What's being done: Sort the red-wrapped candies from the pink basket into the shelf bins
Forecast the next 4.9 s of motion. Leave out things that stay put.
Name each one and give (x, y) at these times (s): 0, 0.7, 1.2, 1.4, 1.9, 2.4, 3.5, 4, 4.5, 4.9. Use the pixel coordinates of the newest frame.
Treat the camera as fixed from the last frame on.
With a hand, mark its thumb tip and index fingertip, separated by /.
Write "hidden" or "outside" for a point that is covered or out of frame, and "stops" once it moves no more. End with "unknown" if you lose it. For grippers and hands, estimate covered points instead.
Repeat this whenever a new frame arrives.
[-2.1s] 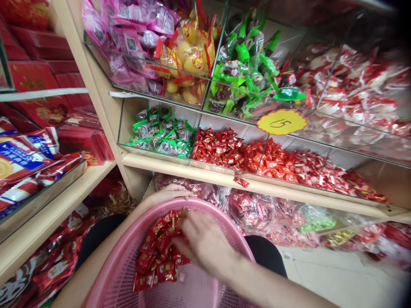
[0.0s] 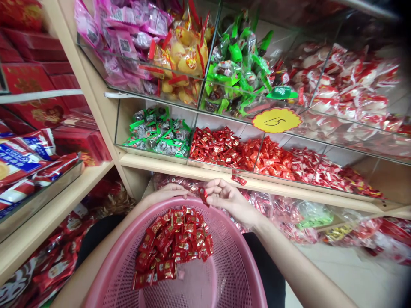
pink plastic basket: (177, 264) (175, 272) (175, 271) (175, 266) (177, 256) (177, 254) hidden hidden (178, 272) (177, 261)
red-wrapped candy: hidden hidden hidden hidden hidden (194, 150) (165, 267) (164, 268) (165, 267) hidden
right hand: (208, 201)/(208, 189) (163, 267)/(162, 266) (156, 267)/(157, 266) (157, 258)/(159, 258) (200, 157)/(205, 150) (196, 156)/(197, 148) (163, 261)/(177, 259) (164, 259)/(176, 261) (167, 261)/(175, 259) (195, 208)/(197, 206)

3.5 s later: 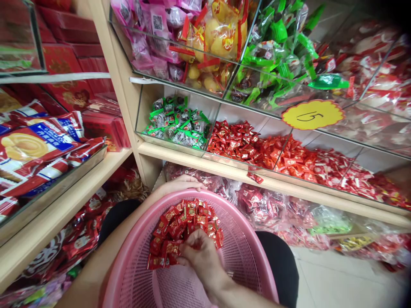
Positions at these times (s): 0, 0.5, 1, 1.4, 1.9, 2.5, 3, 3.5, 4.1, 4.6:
pink plastic basket: hidden hidden (191, 258) (191, 247) (191, 243) (191, 244) (191, 248) (189, 257) stops
red-wrapped candy: hidden hidden hidden hidden hidden (219, 150) (239, 148) (194, 229) hidden hidden
right hand: (179, 247)/(191, 246) (179, 245)/(189, 247) (181, 247)/(188, 246) (215, 200)/(217, 198) (211, 153)/(219, 148) (218, 150)/(223, 151) (243, 145)/(248, 147) (192, 234)/(192, 232) (191, 237)/(190, 238) (171, 248)/(172, 248)

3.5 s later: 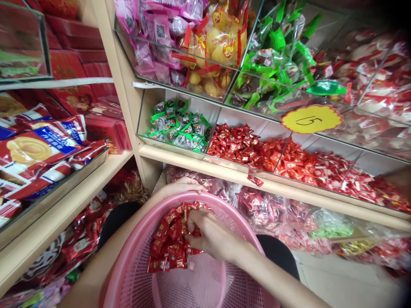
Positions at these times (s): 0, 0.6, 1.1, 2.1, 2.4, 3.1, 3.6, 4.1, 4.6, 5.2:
pink plastic basket: (189, 261) (190, 263) (191, 263) (193, 267) (193, 267) (192, 265) (191, 261) (189, 252) (192, 247) (192, 247)
right hand: (192, 237)/(192, 235) (192, 241)/(190, 242) (171, 252)/(172, 252) (161, 281)/(165, 280) (175, 253)/(177, 255) (172, 252)/(176, 253) (171, 249)/(177, 252) (173, 248)/(180, 240) (217, 153)/(225, 153) (216, 160)/(221, 158)

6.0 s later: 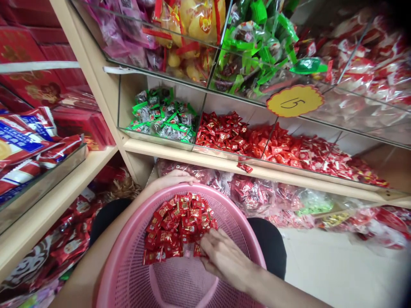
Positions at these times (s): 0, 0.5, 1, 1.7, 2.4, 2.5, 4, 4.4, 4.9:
pink plastic basket: (184, 256) (183, 256) (182, 249) (184, 231) (184, 245) (185, 248) (183, 244) (184, 234) (187, 223)
red-wrapped candy: (200, 250) (186, 247) (188, 246) (190, 246) (190, 246) (190, 246) hidden hidden hidden
red-wrapped candy: hidden hidden hidden hidden (229, 144) (224, 154) hidden hidden hidden
right hand: (205, 255)/(205, 256) (190, 259)/(191, 260) (189, 248)/(192, 250) (215, 149)/(219, 143) (227, 148)/(236, 142) (224, 163)/(234, 158) (205, 193)/(208, 197) (211, 139)/(214, 135) (215, 133)/(214, 134)

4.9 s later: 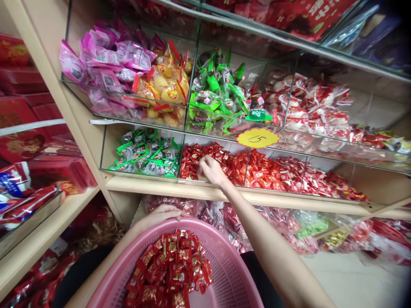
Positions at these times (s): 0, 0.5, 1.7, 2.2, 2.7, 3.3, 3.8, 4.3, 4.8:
pink plastic basket: (174, 274) (177, 274) hidden hidden hidden (174, 286) (173, 287) (172, 287) outside
red-wrapped candy: hidden hidden (185, 304) (176, 304) hidden hidden hidden hidden hidden
red-wrapped candy: hidden hidden hidden hidden hidden hidden hidden (220, 175) (198, 255)
right hand: (200, 165)/(199, 167) (194, 179)/(199, 168) outside/(193, 306) (178, 307)/outside (176, 305)/(181, 305) (224, 173)/(225, 166) (218, 183)/(220, 177) (221, 179)/(220, 174) (207, 259)/(204, 257)

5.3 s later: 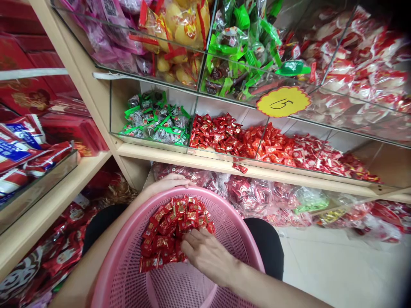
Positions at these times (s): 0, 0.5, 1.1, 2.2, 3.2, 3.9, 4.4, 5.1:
pink plastic basket: (179, 258) (179, 258) (181, 245) (180, 248) (179, 259) (177, 249) (183, 232) (183, 234)
red-wrapped candy: hidden hidden hidden (228, 149) (182, 236) hidden hidden hidden
right hand: (187, 249)/(187, 252) (186, 250)/(186, 252) (201, 194)/(201, 195) (229, 153)/(231, 154) (184, 241)/(186, 243) (184, 237)/(187, 238) (225, 150)/(221, 144) (222, 155)/(219, 149)

